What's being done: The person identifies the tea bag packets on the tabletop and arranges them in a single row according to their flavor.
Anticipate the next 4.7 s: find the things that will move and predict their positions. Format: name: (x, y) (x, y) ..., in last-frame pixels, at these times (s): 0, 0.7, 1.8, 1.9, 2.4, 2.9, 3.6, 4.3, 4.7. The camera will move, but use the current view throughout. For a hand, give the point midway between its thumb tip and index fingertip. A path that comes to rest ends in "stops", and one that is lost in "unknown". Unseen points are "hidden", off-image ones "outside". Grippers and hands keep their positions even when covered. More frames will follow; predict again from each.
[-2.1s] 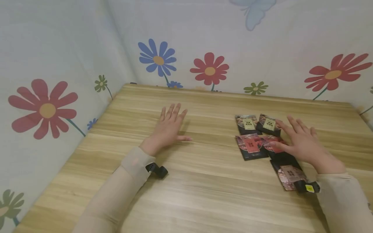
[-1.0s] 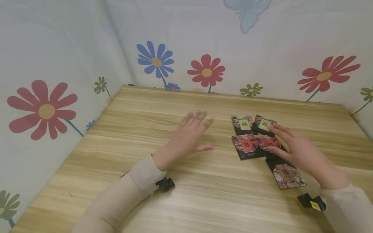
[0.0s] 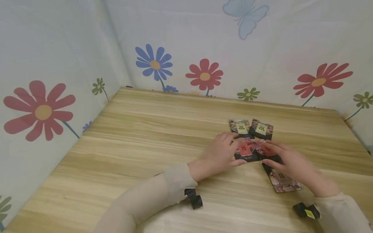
red and black tea packet: (245, 150) (244, 150) (243, 151) (242, 151) (237, 152) (231, 153) (216, 155) (202, 154) (191, 153)
left hand: (240, 149) (249, 151) (247, 153) (247, 153) (242, 155) (235, 157) (221, 160) (207, 158) (198, 156)

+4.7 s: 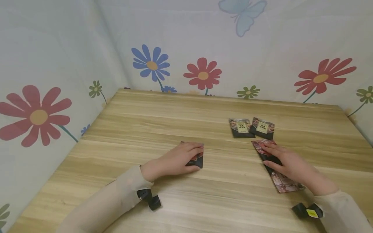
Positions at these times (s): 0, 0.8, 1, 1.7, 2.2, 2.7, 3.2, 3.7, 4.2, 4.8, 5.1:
red and black tea packet: (191, 155) (176, 153) (175, 153) (171, 154) stops
red and black tea packet: (267, 151) (267, 151) (267, 152) (265, 153) (260, 155) (252, 156) (241, 158) (233, 159) (223, 160) (208, 160) (202, 159)
left hand: (198, 157) (184, 156) stops
right hand: (256, 153) (255, 153) (255, 154) (254, 154) (248, 155) (241, 157) (230, 159) (222, 161) (213, 162) (198, 161) (192, 160)

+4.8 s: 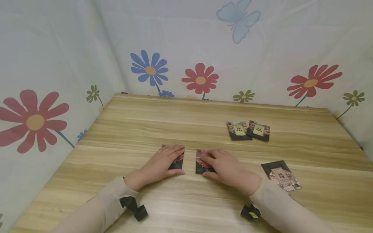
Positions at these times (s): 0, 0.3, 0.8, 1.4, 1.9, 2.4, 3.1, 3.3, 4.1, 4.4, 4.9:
red and black tea packet: (207, 162) (201, 161) (196, 161) stops
pale pink and black tea packet: (282, 176) (282, 176) (282, 176) (282, 176) (282, 176) (282, 176) (282, 176) (282, 176) (279, 175) (277, 173) (272, 171)
right hand: (198, 164) (192, 163) (185, 162) (187, 161) (209, 156) (230, 159) (260, 170) (264, 174) (266, 175) (264, 174) (259, 171)

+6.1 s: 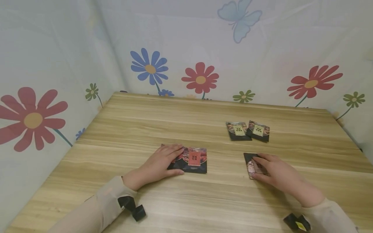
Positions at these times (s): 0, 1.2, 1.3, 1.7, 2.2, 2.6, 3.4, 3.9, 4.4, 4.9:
pale pink and black tea packet: (258, 166) (237, 162) (236, 161) (230, 161) (223, 161) (220, 161) stops
right hand: (246, 165) (226, 161) (225, 160) (220, 160) (213, 160) (211, 160) (211, 157) (224, 144) (231, 133) (229, 131)

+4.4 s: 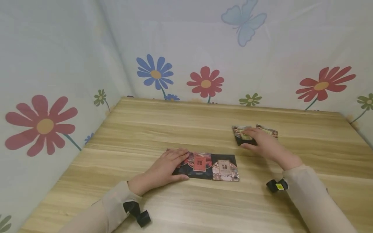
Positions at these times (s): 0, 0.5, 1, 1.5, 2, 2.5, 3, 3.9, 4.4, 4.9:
yellow and black tea packet: (245, 136) (245, 136) (246, 139) (247, 143) (247, 148) (248, 154) (249, 161) (251, 168) stops
right hand: (237, 137) (235, 135) (235, 138) (236, 142) (236, 148) (237, 153) (238, 161) (238, 166) (245, 149) (250, 137)

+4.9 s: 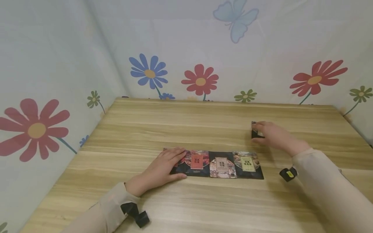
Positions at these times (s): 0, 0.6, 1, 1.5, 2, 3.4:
yellow and black tea packet: (263, 131) (262, 133) (264, 135) (264, 139) (267, 144) (272, 162)
right hand: (246, 133) (249, 132) (250, 136) (252, 138) (253, 144) (258, 163)

